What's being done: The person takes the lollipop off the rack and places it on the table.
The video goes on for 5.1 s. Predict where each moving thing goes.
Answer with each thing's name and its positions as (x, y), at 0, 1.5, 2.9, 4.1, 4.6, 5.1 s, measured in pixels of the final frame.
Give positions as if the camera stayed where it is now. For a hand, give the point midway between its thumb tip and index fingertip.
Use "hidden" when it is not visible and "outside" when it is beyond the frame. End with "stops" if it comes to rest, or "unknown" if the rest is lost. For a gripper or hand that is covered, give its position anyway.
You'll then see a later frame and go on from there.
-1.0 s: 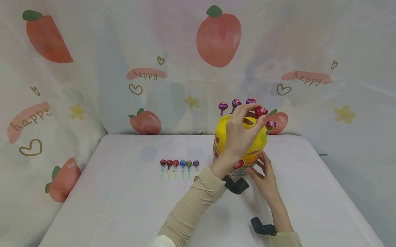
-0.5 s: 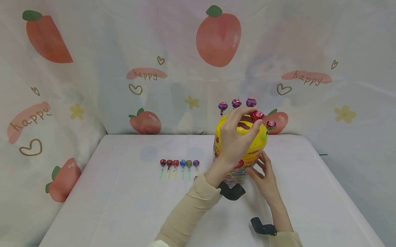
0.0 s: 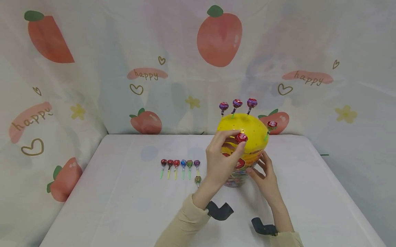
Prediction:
red lollipop with yellow stick: (241, 138) (192, 166) (190, 180) stops
left hand: (248, 138) (201, 165) (197, 179) (195, 167) (202, 162) (223, 158)

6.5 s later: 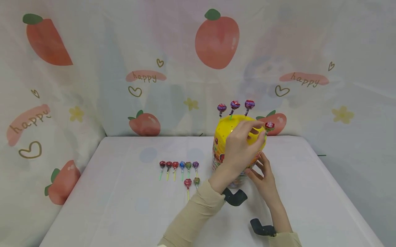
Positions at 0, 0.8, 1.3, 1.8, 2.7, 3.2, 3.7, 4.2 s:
green lollipop with red top: (269, 126) (270, 126) (268, 126) (248, 141) (205, 161) (191, 165) (182, 173) (181, 180)
left hand: (270, 130) (277, 126) (275, 127) (255, 142) (214, 160) (200, 164) (191, 170) (188, 177)

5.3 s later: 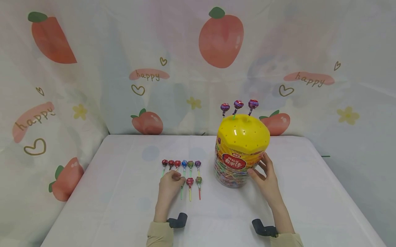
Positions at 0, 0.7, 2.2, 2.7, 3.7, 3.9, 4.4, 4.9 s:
purple lollipop with yellow stick: (225, 107) (225, 107) (225, 107) (225, 107) (225, 107) (225, 107) (224, 104) (209, 118)
left hand: (190, 177) (192, 168) (217, 139) (221, 127) (231, 108) (232, 108) (231, 105) (217, 119)

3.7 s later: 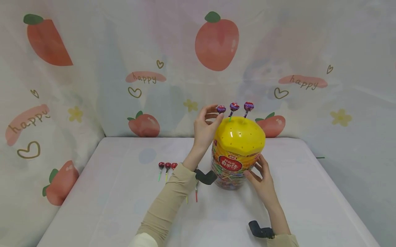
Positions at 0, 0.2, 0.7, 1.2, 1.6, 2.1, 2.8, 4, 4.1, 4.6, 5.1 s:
purple lollipop with yellow stick: (221, 109) (221, 109) (220, 106) (206, 120) (199, 140) (189, 158) (177, 171) (172, 182) stops
left hand: (227, 110) (228, 110) (227, 107) (213, 121) (207, 140) (197, 157) (184, 170) (179, 181) (179, 181) (178, 180) (175, 173)

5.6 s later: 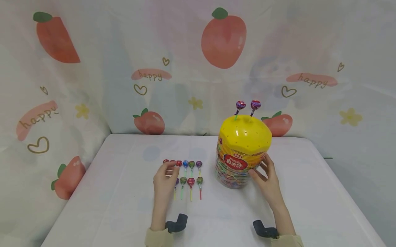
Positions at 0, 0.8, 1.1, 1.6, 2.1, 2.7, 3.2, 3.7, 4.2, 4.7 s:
purple lollipop with green stick: (241, 105) (241, 105) (241, 105) (241, 105) (241, 105) (240, 105) (239, 103) (232, 106) (219, 123) (207, 143)
left hand: (185, 165) (219, 152) (225, 141) (233, 124) (238, 111) (247, 106) (246, 104) (240, 107) (226, 123) (215, 143)

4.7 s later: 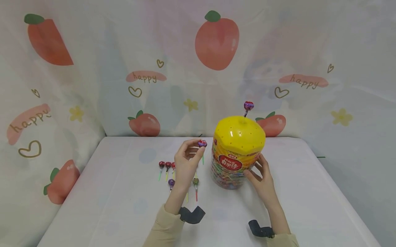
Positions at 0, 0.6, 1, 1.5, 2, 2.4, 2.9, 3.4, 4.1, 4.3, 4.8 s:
purple lollipop with green stick: (202, 144) (192, 157) (184, 164) (170, 167) (163, 176) (164, 181) stops
left hand: (210, 144) (199, 156) (191, 163) (177, 167) (171, 175) (172, 179) (172, 180) (171, 180) (171, 172) (173, 169) (181, 159)

